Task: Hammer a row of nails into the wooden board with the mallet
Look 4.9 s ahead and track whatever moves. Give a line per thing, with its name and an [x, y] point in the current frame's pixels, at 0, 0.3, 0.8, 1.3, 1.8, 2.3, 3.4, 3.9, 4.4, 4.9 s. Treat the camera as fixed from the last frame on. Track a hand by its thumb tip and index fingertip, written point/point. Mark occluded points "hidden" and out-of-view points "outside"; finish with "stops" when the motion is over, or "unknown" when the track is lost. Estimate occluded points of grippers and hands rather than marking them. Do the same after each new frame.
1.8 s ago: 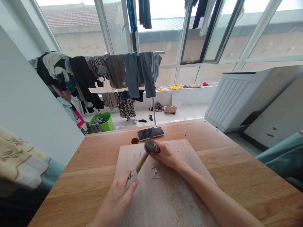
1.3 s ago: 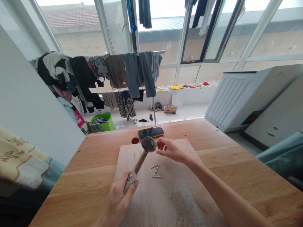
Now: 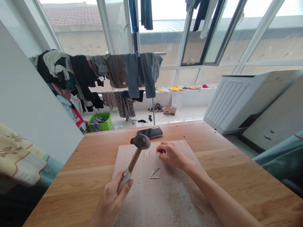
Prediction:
rubber mallet with wooden handle: [134, 160] [134, 159] [144, 160] [144, 161] [142, 160] [141, 160] [153, 160] [144, 156] [142, 155] [145, 156]
steel nail: [156, 170] [156, 170] [156, 170] [156, 170] [157, 167] [163, 151] hidden hidden hidden [163, 151]
steel nail: [153, 172] [153, 172] [153, 172] [153, 172] [153, 172] [153, 172] [153, 172] [153, 172] [159, 161] [174, 151]
left hand: [131, 180]/[131, 179] [132, 177]/[131, 176] [141, 176]/[140, 178] [141, 176]/[141, 176] [139, 180]/[138, 179] [139, 179]/[138, 180] [151, 175]/[149, 175] [145, 174]/[142, 176] [143, 174]/[141, 174] [145, 175]/[142, 178]
right hand: [160, 153]/[157, 156] [158, 152]/[152, 149] [159, 153]/[154, 139] [160, 151]/[156, 141] [164, 169]/[158, 170] [169, 152]/[165, 155] [164, 151]/[160, 139] [164, 152]/[161, 147] [164, 162]/[161, 163] [176, 151]/[175, 156]

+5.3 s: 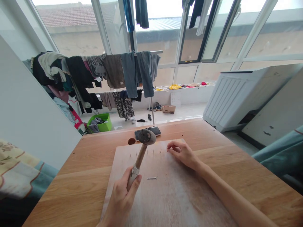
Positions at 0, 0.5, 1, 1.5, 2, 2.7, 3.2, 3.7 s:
rubber mallet with wooden handle: [141, 156] [146, 160] [159, 160] [145, 156] [150, 155] [150, 155] [159, 158] [168, 159]
steel nail: [152, 178] [152, 178] [151, 179] [149, 179] [178, 145] [175, 149] [175, 150] hidden
left hand: [140, 176]/[139, 178] [145, 176]/[144, 180] [155, 174]/[156, 175] [147, 173]/[146, 174] [150, 171]/[149, 175] [151, 171]/[149, 176] [157, 173]/[157, 177] [165, 174]/[165, 176]
right hand: [169, 149]/[168, 150] [169, 151]/[167, 146] [170, 151]/[166, 141] [155, 181]/[153, 183] [180, 148]/[176, 145] [178, 152]/[172, 146] [176, 150]/[172, 141] [178, 152]/[173, 138]

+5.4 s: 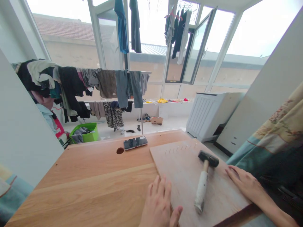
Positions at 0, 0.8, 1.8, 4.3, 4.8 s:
pale wooden board: [195, 177] [143, 187] [142, 190] stops
right hand: [228, 170]/[226, 168] [183, 181]/[178, 175] [141, 157]/[140, 153] [164, 200]/[160, 186] [146, 205]/[143, 202]

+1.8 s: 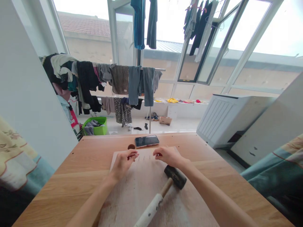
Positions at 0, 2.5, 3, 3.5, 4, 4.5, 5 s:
rubber mallet with wooden handle: [163, 191] [163, 191] [163, 191] [175, 184] [185, 178] [158, 162] [154, 166]
left hand: [138, 156]/[139, 155] [77, 226]/[80, 209] [135, 177]/[139, 173] [133, 172]/[141, 169] [133, 156]/[135, 156] [130, 158]/[132, 158] [129, 159]/[131, 159]
right hand: [154, 156]/[152, 151] [179, 206]/[174, 190] [162, 208]/[156, 203] unknown

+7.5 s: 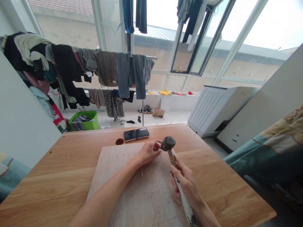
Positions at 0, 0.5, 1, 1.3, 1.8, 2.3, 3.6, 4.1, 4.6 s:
rubber mallet with wooden handle: [175, 168] [176, 169] [182, 180] [185, 176] [180, 163] [174, 164] [178, 173] [166, 164] [171, 175]
left hand: [160, 152]/[162, 145] [148, 167]/[153, 168] [153, 152]/[155, 153] [153, 151]/[155, 151] [153, 151]/[155, 150] [151, 152]/[155, 147] [146, 152]/[148, 151] [145, 153]/[149, 144] [135, 169]/[135, 168]
right hand: [170, 164]/[169, 154] [172, 164]/[170, 156] [176, 180]/[175, 176] [172, 168]/[172, 170] [165, 150]/[167, 154] [160, 151]/[159, 152] [167, 167]/[170, 172] [156, 155]/[156, 158] [163, 171]/[164, 175]

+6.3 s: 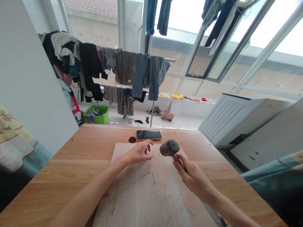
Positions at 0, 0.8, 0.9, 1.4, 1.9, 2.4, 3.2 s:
rubber mallet with wooden handle: [185, 168] [182, 185] [182, 184] [181, 183] [171, 161] [176, 171] [173, 168]
left hand: [151, 158]/[153, 149] [145, 160]/[147, 160] [147, 155]/[148, 155] [148, 152]/[148, 151] [147, 154]/[149, 147] [142, 160]/[145, 158] [139, 150]/[143, 148]
right hand: [175, 165]/[173, 168] [174, 180]/[172, 183] [174, 180]/[172, 183] [172, 178]/[171, 182] [160, 153]/[159, 156] [166, 165]/[166, 169] [163, 162]/[162, 165]

